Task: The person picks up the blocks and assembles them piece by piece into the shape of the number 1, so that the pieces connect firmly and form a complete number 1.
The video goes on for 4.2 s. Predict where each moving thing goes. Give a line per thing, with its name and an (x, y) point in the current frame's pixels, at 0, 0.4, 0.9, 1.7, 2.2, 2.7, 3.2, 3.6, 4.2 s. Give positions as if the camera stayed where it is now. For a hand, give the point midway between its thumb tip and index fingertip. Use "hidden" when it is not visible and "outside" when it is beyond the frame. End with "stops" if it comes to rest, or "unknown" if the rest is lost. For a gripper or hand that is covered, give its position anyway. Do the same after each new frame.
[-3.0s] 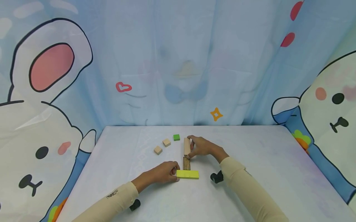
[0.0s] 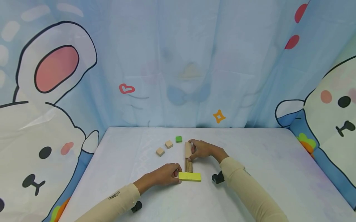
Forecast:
right hand: (198, 149) (198, 149) (198, 149) (198, 148) (198, 148) (198, 148) (198, 146) (197, 141) (191, 137)

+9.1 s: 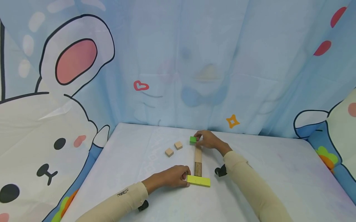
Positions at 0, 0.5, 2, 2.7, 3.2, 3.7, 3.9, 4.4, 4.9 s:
small green cube: (193, 140) (196, 140) (201, 141) stops
right hand: (204, 140) (207, 140) (212, 140) stops

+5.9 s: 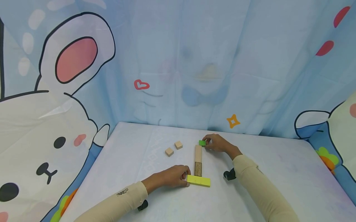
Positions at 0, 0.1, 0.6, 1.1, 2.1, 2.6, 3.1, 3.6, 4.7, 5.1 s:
left hand: (199, 178) (199, 178) (199, 178) (199, 178) (194, 170) (189, 149) (186, 145) (187, 145) stops

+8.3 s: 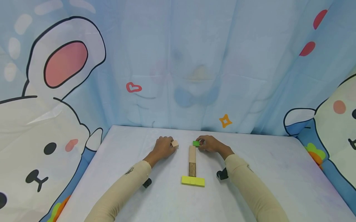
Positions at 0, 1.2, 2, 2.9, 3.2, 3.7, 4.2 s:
small light wooden cube: (175, 144) (178, 143) (181, 141) (183, 141) stops
left hand: (185, 143) (188, 143) (190, 142) (193, 142) stops

